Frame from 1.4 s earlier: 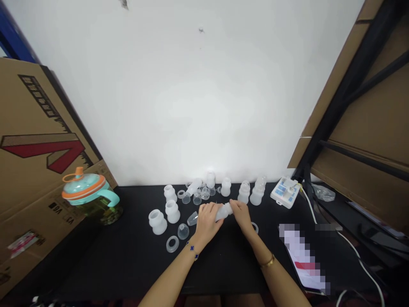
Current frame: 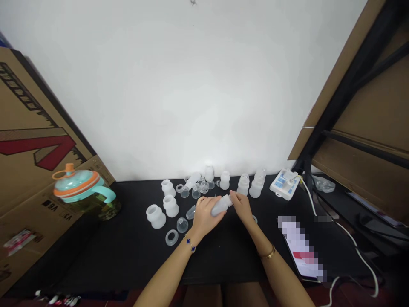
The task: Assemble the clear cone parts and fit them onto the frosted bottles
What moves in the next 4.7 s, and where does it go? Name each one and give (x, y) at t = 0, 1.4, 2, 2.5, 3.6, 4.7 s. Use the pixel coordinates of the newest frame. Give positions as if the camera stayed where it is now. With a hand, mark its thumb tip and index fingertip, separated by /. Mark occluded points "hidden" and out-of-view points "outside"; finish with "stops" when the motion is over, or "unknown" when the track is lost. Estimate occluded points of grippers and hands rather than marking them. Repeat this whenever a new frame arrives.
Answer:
frosted bottle with collar: (221, 206) (212, 200) (215, 200) (221, 195) stops
clear cone cap: (190, 212) (190, 212) (190, 212) hidden hidden (202, 194)
left hand: (223, 209)/(222, 198) (216, 199)/(212, 189) (216, 198)/(214, 190) (199, 192)/(200, 188) (203, 204)/(201, 199) (204, 196)/(202, 189)
right hand: (230, 191)/(235, 203) (222, 195)/(221, 201) (214, 206)/(210, 202) (221, 199)/(217, 199) stops

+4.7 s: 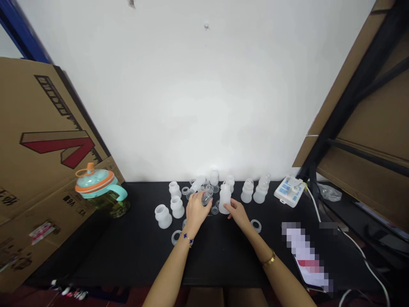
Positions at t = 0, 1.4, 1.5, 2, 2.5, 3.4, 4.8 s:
frosted bottle with collar: (225, 200) (221, 202) (220, 203) (218, 207) stops
clear cone cap: (207, 197) (202, 188) (201, 189) (201, 188) (202, 190) (207, 190) (208, 190)
left hand: (209, 199)/(207, 192) (204, 191)/(199, 184) (202, 189)/(199, 182) (198, 187)/(196, 183) (198, 188)/(195, 183) (206, 191)/(203, 183) (207, 192)/(204, 183)
right hand: (224, 204)/(221, 203) (221, 208)/(217, 202) (221, 209)/(217, 202) (220, 213)/(215, 209) (218, 216)/(215, 214) stops

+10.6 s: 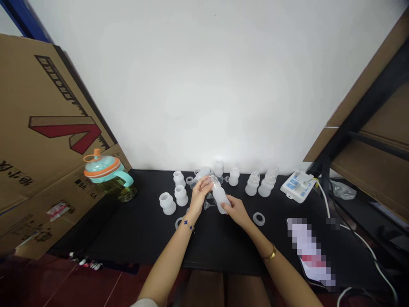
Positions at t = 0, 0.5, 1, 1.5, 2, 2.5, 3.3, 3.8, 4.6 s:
left hand: (212, 184)/(210, 176) (212, 183)/(210, 176) (217, 187)/(212, 177) (218, 189)/(213, 176) (216, 192)/(215, 175) (215, 193)/(215, 177) (214, 194)/(214, 178) (214, 195)/(214, 180) (217, 193)/(215, 175)
right hand: (221, 203)/(219, 201) (221, 203)/(218, 200) (221, 200)/(217, 197) (227, 194)/(221, 196) (229, 194)/(222, 197) (228, 195)/(221, 197) (227, 197)/(220, 198) (226, 197)/(220, 199) (225, 198)/(222, 191)

